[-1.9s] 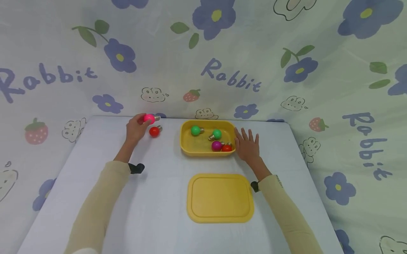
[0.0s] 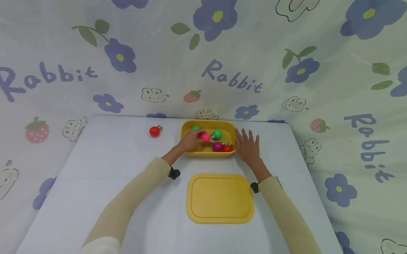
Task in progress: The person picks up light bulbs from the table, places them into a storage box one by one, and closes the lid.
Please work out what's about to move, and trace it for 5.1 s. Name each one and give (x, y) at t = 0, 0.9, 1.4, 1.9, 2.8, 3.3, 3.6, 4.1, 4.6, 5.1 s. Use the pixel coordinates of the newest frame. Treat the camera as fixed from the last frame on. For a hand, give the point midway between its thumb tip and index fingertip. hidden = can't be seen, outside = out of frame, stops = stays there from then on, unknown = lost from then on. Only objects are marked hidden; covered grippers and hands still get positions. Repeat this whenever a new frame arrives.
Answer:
red light bulb: (155, 131) (155, 131) (155, 131) (154, 129) (154, 130) (158, 128) (167, 125) (185, 129) (196, 134) (199, 135)
left hand: (199, 136) (203, 137) (184, 124) (152, 124) (147, 128) (150, 128) (160, 124) (179, 129) (191, 133) (194, 135)

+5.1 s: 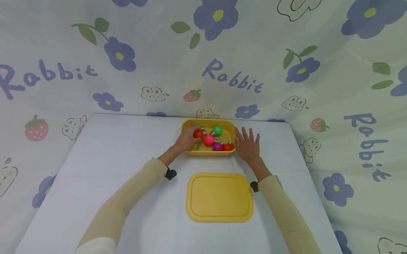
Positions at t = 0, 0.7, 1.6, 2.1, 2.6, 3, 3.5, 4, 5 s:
left hand: (194, 134) (195, 136) (194, 135) (186, 136) (179, 150) (177, 173) (178, 195) (180, 201) (184, 201)

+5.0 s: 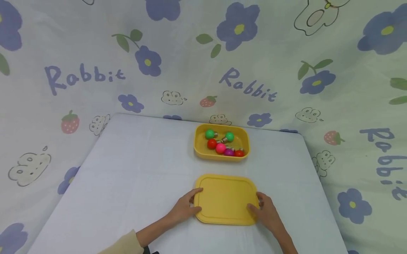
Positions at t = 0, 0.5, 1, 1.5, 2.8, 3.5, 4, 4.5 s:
yellow plastic box lid: (226, 200) (226, 199) (224, 198) (222, 194) (224, 144) (223, 139) stops
left hand: (195, 200) (190, 197) (189, 199) (187, 195) (193, 145) (195, 139) (193, 141) (194, 142)

